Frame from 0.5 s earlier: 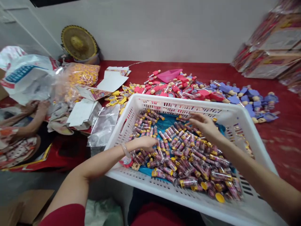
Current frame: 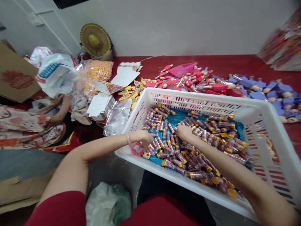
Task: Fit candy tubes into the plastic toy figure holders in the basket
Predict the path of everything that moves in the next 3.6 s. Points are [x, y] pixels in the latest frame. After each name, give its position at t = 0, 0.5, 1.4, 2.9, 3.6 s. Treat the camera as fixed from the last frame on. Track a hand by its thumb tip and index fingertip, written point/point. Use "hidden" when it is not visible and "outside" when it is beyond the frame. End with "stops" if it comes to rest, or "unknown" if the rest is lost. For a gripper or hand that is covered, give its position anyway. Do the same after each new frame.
red toy figure holder: [138, 149] [175, 131] [186, 121] [196, 153] [190, 157]
yellow-capped candy tube: hidden [197, 135] [189, 140] [206, 161] [200, 160]
left hand: [155, 148]/[150, 146] [173, 123]/[172, 129] [181, 119]/[177, 122] [195, 158]/[186, 163] [181, 156]/[187, 153]
right hand: [174, 132]/[176, 131] [193, 141]/[192, 136] [186, 146]/[186, 146] [206, 155]/[204, 160] [195, 167]/[198, 169]

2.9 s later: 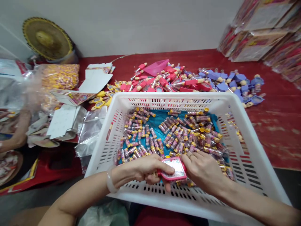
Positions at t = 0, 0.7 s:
left hand: [173, 172]/[166, 179] [161, 170]/[167, 164]
right hand: [186, 161]/[185, 166] [178, 175]/[181, 178]

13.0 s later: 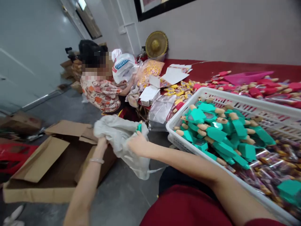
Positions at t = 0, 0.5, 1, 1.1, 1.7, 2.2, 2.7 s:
white plastic sack: [123, 142] [127, 183] [150, 164] stops
teal toy figure holder: hidden hidden hidden hidden [246, 156] [263, 138] [254, 149]
yellow-capped candy tube: hidden hidden hidden hidden hidden [291, 149] [269, 159]
right hand: [133, 150]/[133, 152] [146, 184]/[142, 184] [296, 143]/[279, 135] outside [279, 153]/[285, 154] [284, 149]/[275, 141] [272, 156]/[272, 159]

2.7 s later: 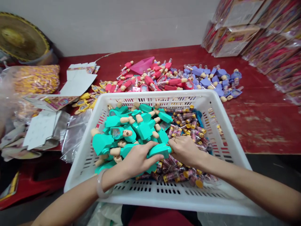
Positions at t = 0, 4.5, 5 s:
teal toy figure holder: [159, 151] [136, 85] [136, 85]
left hand: [163, 157]/[161, 149] [150, 141]/[153, 129] unknown

